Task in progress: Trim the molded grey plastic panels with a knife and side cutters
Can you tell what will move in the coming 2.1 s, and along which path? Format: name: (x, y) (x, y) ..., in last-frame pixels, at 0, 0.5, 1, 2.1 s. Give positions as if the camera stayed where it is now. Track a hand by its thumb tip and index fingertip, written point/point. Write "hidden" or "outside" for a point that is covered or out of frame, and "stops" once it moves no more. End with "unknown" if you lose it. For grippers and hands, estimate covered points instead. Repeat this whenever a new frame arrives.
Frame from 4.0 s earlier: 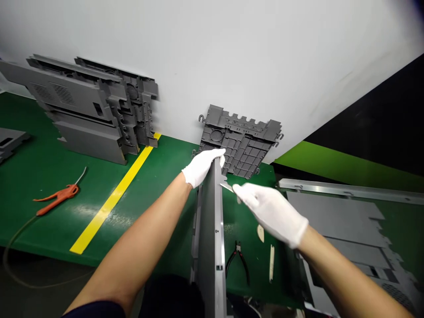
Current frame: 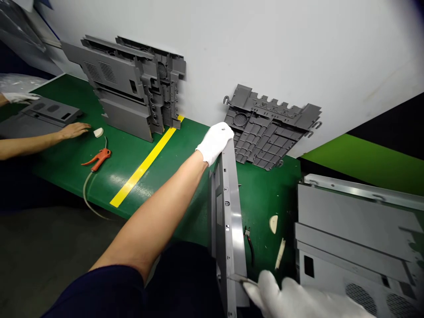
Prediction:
grey molded plastic panel: (227, 225) (231, 225) (230, 218) (227, 209)
slim metal trimming knife: hidden hidden (254, 232) (233, 145)
left hand: (231, 135)/(230, 137) (233, 135)/(231, 137) (236, 126)/(233, 137) (231, 125)/(224, 133)

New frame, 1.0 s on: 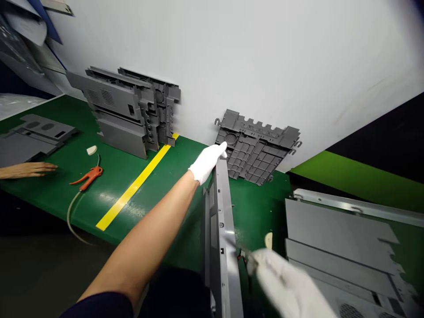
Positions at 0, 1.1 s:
grey molded plastic panel: (223, 238) (220, 229)
slim metal trimming knife: (245, 254) (224, 165)
left hand: (226, 148)/(224, 157) (221, 147)/(215, 154)
right hand: (249, 244)/(255, 265) (224, 165)/(239, 171)

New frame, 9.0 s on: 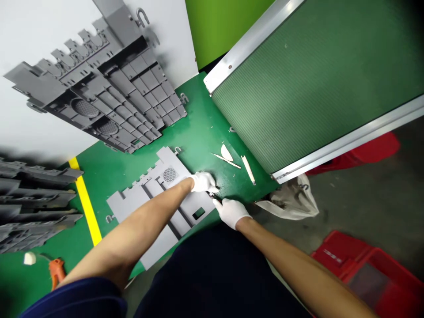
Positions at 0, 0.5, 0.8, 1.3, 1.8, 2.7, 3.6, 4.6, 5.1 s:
grey molded plastic panel with hooks: (160, 206) (155, 204) (151, 204) (160, 207) (157, 218) (158, 216) (157, 206) (161, 201) (165, 208)
dark-handled side cutters: (215, 199) (215, 201) (244, 213) (236, 199) (185, 172) (185, 172) (252, 207) (262, 208) (243, 199)

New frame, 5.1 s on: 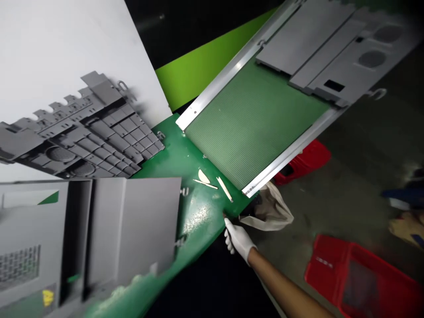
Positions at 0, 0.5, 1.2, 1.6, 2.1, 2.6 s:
dark-handled side cutters: (226, 220) (214, 230) (209, 226) (208, 225) stops
right hand: (226, 218)/(226, 235) (217, 231)/(224, 242) (209, 229)/(217, 236) (206, 226)/(214, 233) (204, 226)/(214, 232) (204, 231)/(211, 233)

